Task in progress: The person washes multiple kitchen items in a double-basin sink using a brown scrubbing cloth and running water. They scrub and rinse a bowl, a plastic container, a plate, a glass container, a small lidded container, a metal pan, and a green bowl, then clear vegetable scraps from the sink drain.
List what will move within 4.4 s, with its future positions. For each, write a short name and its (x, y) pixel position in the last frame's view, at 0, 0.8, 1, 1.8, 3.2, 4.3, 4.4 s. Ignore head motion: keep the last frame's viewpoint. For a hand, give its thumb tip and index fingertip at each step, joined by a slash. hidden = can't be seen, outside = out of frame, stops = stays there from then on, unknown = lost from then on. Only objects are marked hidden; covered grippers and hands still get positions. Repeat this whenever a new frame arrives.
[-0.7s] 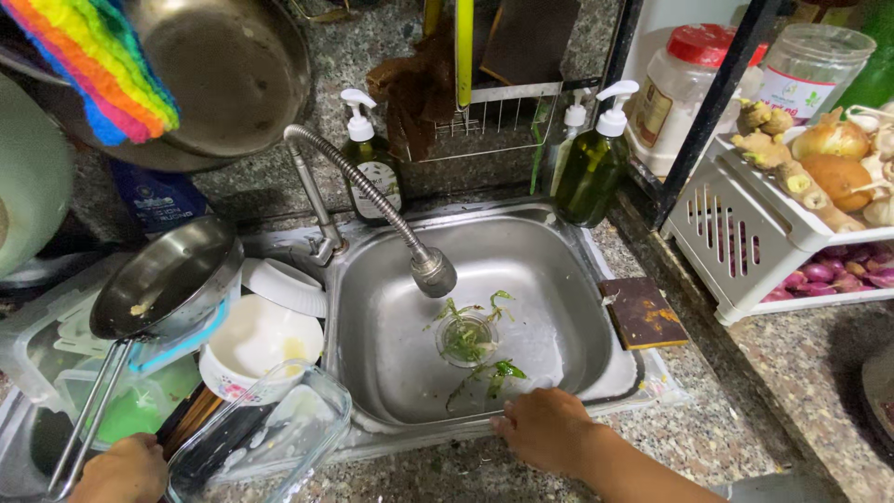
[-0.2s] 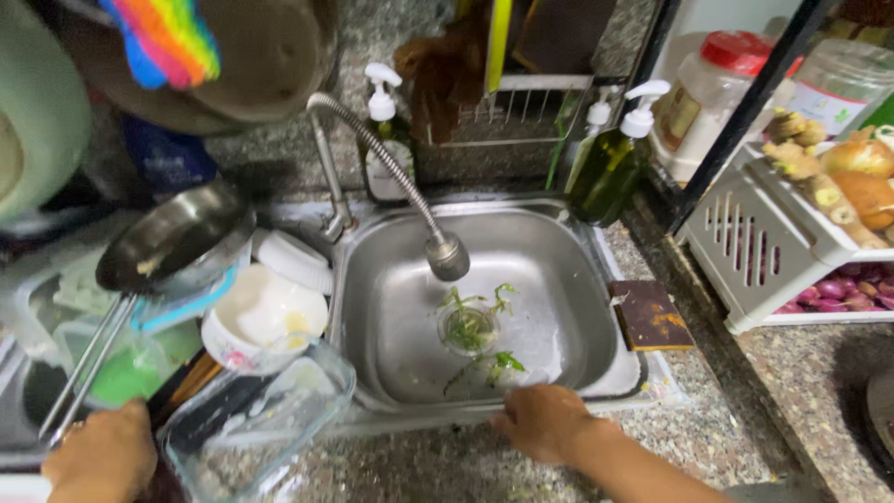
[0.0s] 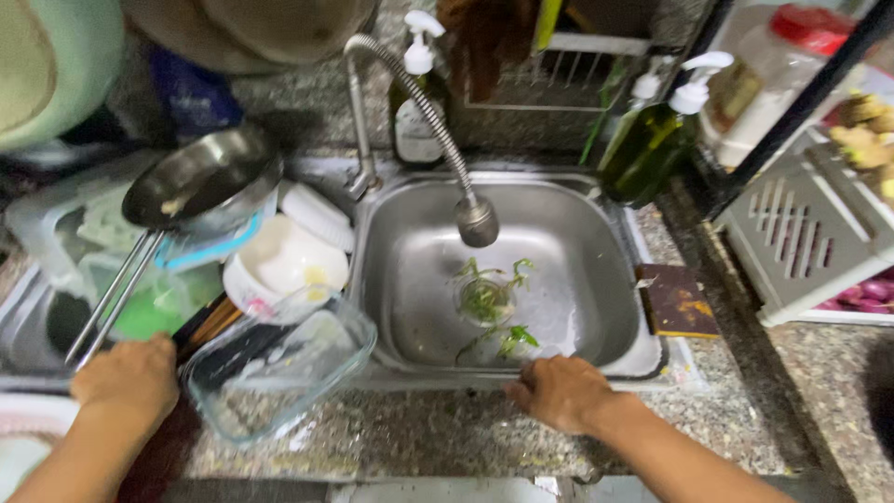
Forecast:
black chopstick: hidden hidden hidden outside (517, 280) (531, 285) (531, 281)
left hand: (157, 360)/(158, 352) (149, 343)/(119, 333) (147, 352)/(110, 340) (106, 314)/(93, 316) (456, 426)/(473, 377) (456, 432)/(467, 389) (452, 433)/(460, 394)
right hand: (505, 387)/(533, 396) (506, 326)/(512, 323) (513, 334)/(519, 334) (518, 334)/(512, 335) (539, 276)/(542, 270) (575, 270)/(575, 271) (580, 264)/(582, 265)

